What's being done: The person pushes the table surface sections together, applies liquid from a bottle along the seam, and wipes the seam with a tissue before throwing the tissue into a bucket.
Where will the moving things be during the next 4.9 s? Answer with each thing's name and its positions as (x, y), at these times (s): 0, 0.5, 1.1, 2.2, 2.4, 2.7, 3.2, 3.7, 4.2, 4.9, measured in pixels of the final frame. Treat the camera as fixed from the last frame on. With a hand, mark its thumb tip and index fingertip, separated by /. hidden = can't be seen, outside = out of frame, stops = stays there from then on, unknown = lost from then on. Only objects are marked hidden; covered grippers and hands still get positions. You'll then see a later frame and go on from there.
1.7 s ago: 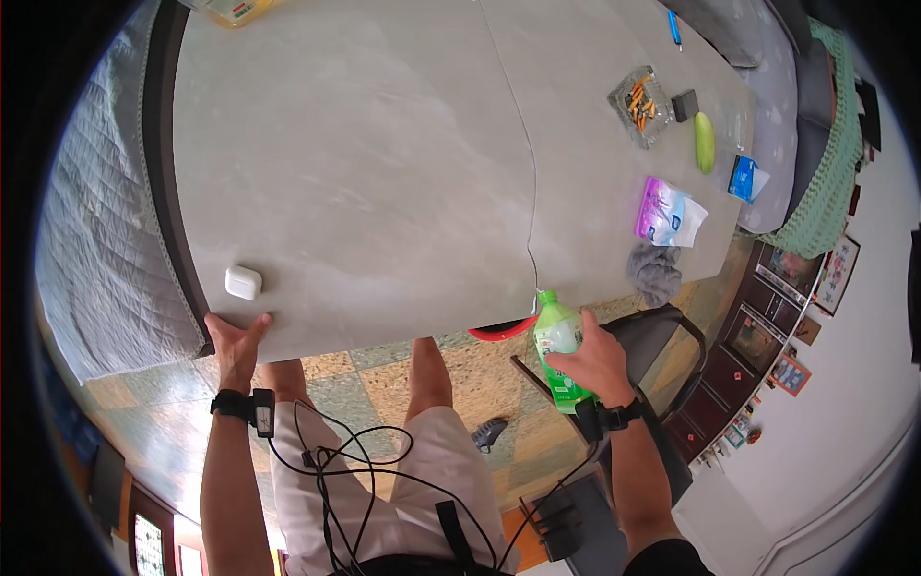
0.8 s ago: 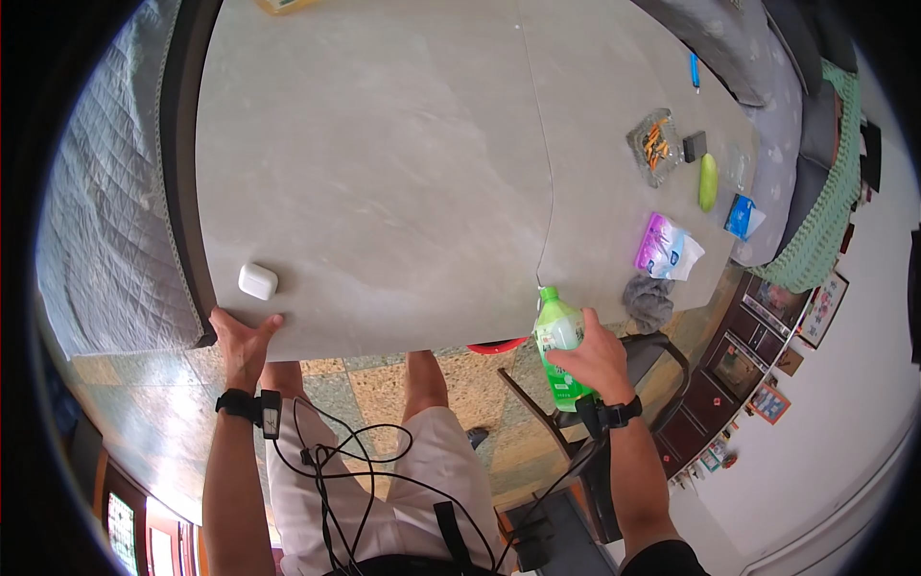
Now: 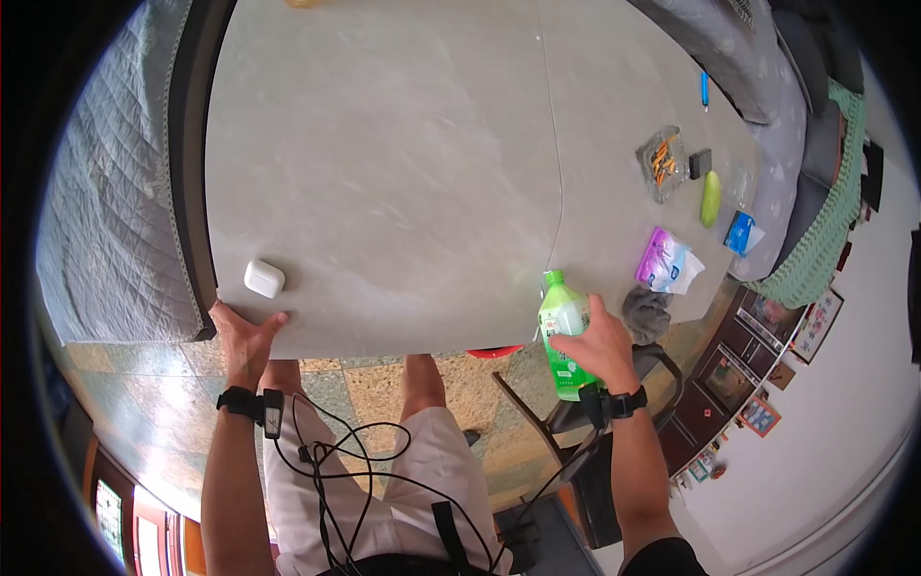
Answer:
green plastic bottle: (567, 337) (580, 314) (590, 278) (596, 228) (593, 218) (592, 204) (595, 182) (594, 156) (594, 123) (585, 73)
left hand: (281, 319)/(227, 293) (283, 318)/(230, 292) (278, 322)/(234, 295) (312, 167)/(282, 143) (308, 171)/(283, 143) stops
right hand: (559, 340)/(589, 310) (570, 315)/(599, 285) (582, 279)/(611, 247) (584, 229)/(615, 193) (582, 219)/(612, 183) (579, 203)/(610, 167) (583, 179)/(612, 146) (581, 152)/(611, 121) (580, 120)/(609, 91) (568, 64)/(599, 46)

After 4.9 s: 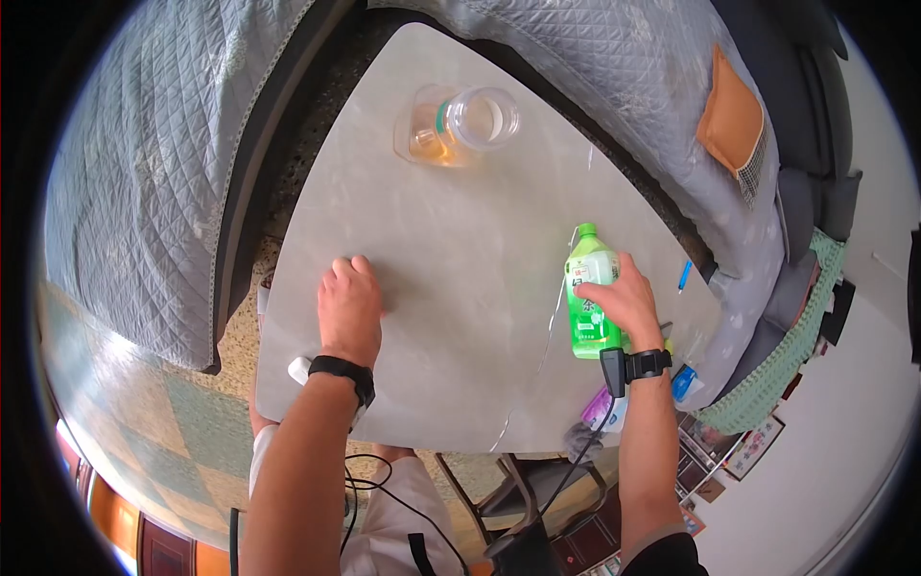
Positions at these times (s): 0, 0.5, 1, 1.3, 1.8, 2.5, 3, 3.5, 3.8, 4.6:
green plastic bottle: (593, 294) (597, 270) (601, 245) (603, 237) (589, 305) (564, 369) (563, 394) (563, 377) (570, 361) (570, 371)

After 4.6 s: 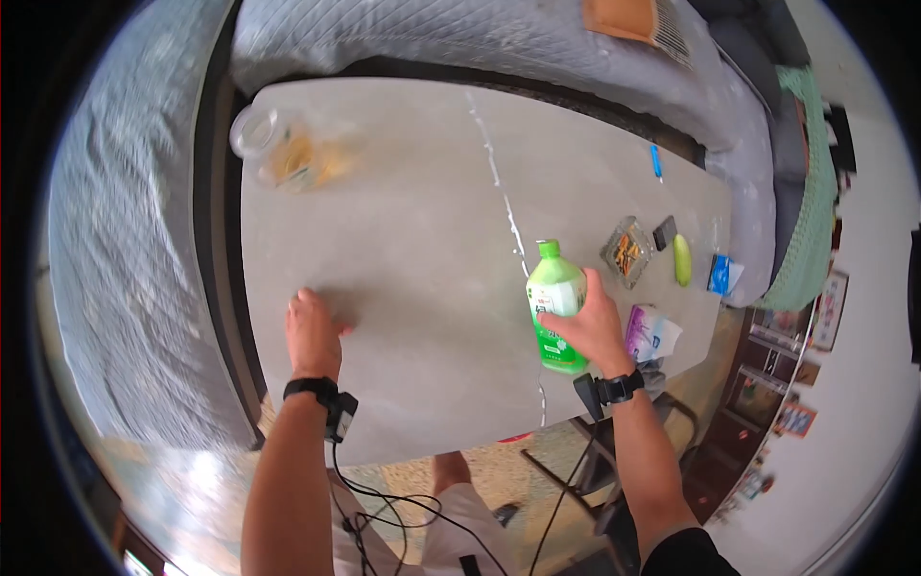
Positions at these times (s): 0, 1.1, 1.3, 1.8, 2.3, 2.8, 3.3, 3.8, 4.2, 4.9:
green plastic bottle: (558, 308) (632, 364) stops
gray stone tabletop section: (383, 288) (383, 288) (399, 296) (402, 300) (403, 305) (408, 310) (408, 310) (399, 290) stops
left hand: (332, 329)/(316, 307) (246, 331)/(243, 341) (268, 329)/(263, 335) (272, 327)/(264, 327) (266, 327)/(262, 323) (239, 279)/(235, 268) (253, 223)/(263, 234) (253, 173)/(266, 187) (247, 195)/(259, 198) (236, 225)/(232, 216)
right hand: (547, 316)/(579, 277) (488, 429)/(479, 436) (486, 430)/(486, 427) (474, 426)/(482, 428) (469, 419)/(462, 425) (380, 459)/(369, 457) (301, 428)/(281, 407) (298, 433)/(292, 411) (294, 429)/(285, 414) (270, 404)/(286, 423)

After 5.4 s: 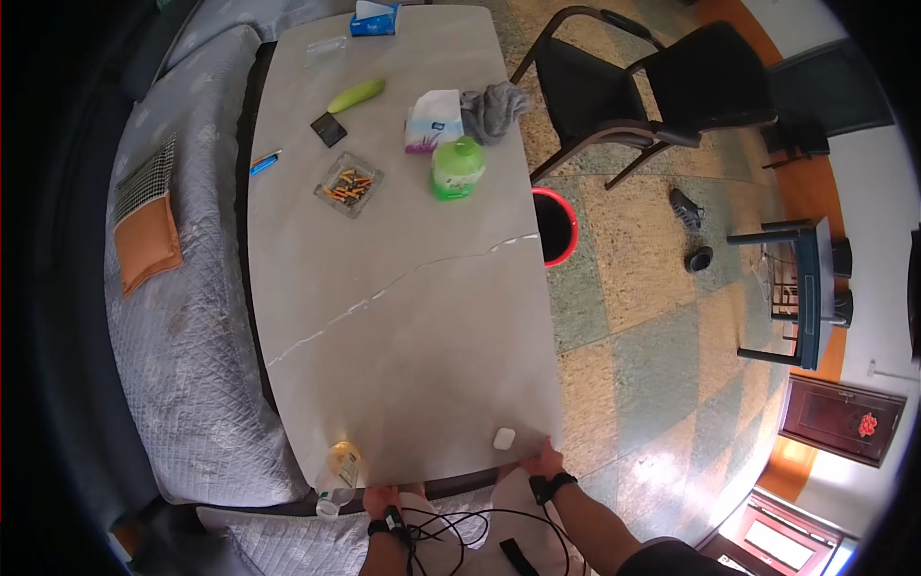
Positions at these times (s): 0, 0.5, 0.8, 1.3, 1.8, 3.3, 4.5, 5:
gray stone tabletop section: (420, 367) (423, 367) (421, 365) (411, 388) (414, 384) (415, 377) (416, 369) (403, 383)
left hand: (393, 485)/(388, 478) (398, 480)/(386, 479) (404, 480)/(383, 477) (393, 483)/(388, 484) (393, 487)/(389, 482) (397, 488)/(393, 488) (362, 484)/(368, 470) (380, 472)/(370, 462)
right hand: (540, 436)/(534, 441) (546, 438)/(538, 448) (544, 435)/(546, 441) (542, 436)/(556, 437) (530, 440)/(538, 453) (541, 434)/(539, 449) (537, 324)/(550, 314) (547, 396)/(552, 402)

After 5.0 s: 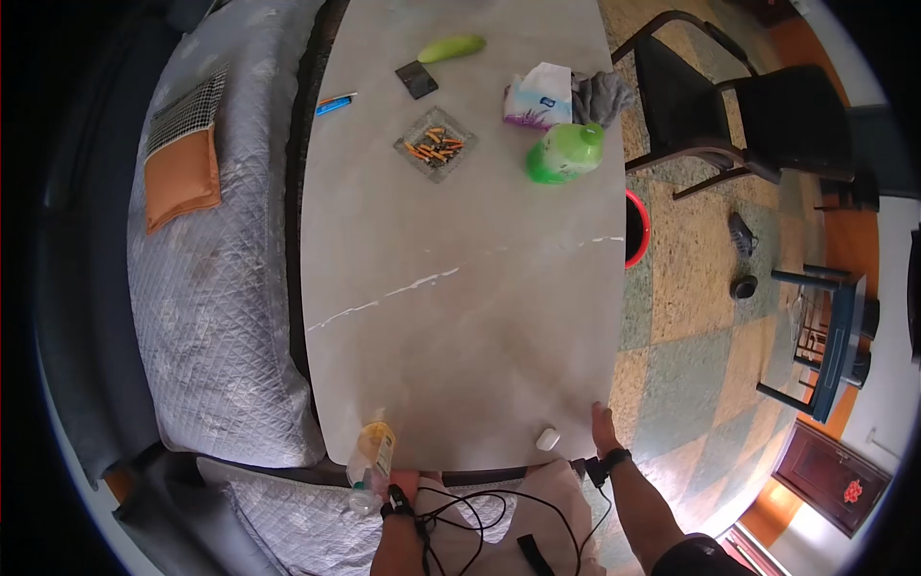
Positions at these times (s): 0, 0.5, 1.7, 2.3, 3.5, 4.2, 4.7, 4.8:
gray stone tabletop section: (462, 372) (465, 368) (467, 362) (478, 362) stops
white tissue: (551, 78) (551, 78) (551, 78) (551, 78) (551, 78) (551, 81) (558, 45) (543, 96)
left hand: (412, 457)/(402, 444) (406, 460)/(397, 450) (333, 448)/(334, 443) (337, 452)/(338, 446) (531, 473)/(543, 469) (581, 379)/(580, 376) (586, 343)/(586, 341) (588, 344)/(587, 342)
right hand: (595, 403)/(595, 408) (595, 400)/(598, 402) (587, 435)/(586, 433) (582, 441)/(583, 444) (743, 317)/(739, 322) (575, 90)/(564, 85) (606, 38)/(589, 35) (572, 85)/(555, 76)

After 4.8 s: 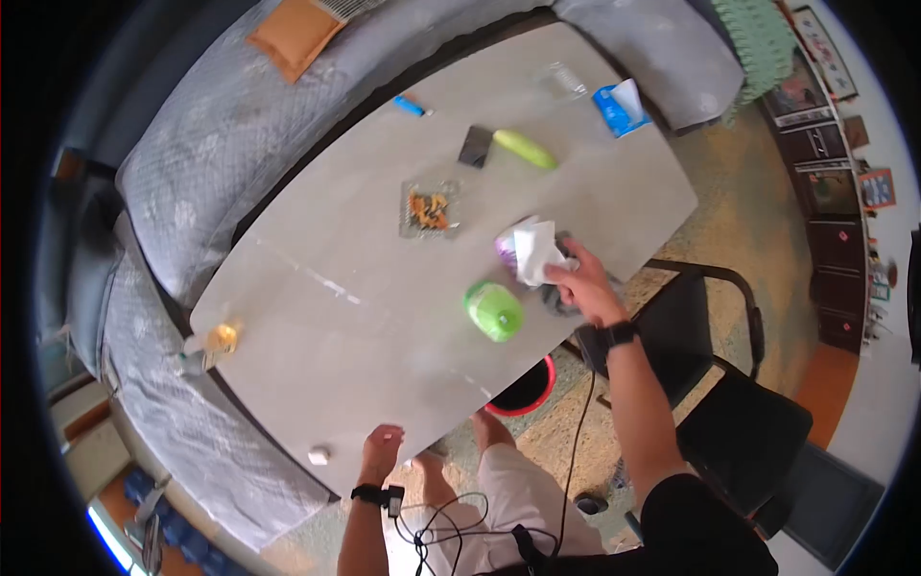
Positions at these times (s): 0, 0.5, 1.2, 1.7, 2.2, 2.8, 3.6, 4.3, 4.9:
white tissue: (537, 252) (501, 416) (476, 442) (476, 434) (475, 446) (493, 400) (495, 403) (486, 394) (476, 387)
left hand: (395, 432)/(398, 430) (465, 429)/(469, 423) (465, 440)/(465, 434) (470, 436)/(470, 433) (462, 441)/(458, 437) (405, 406)/(401, 422) stops
right hand: (559, 268)/(561, 248) (521, 428)/(522, 415) (472, 453)/(475, 446) (474, 444)/(479, 432) (475, 449)/(475, 440) (492, 403)/(496, 399) (488, 404)/(495, 402) (481, 395)/(486, 394) (475, 391)/(480, 390)

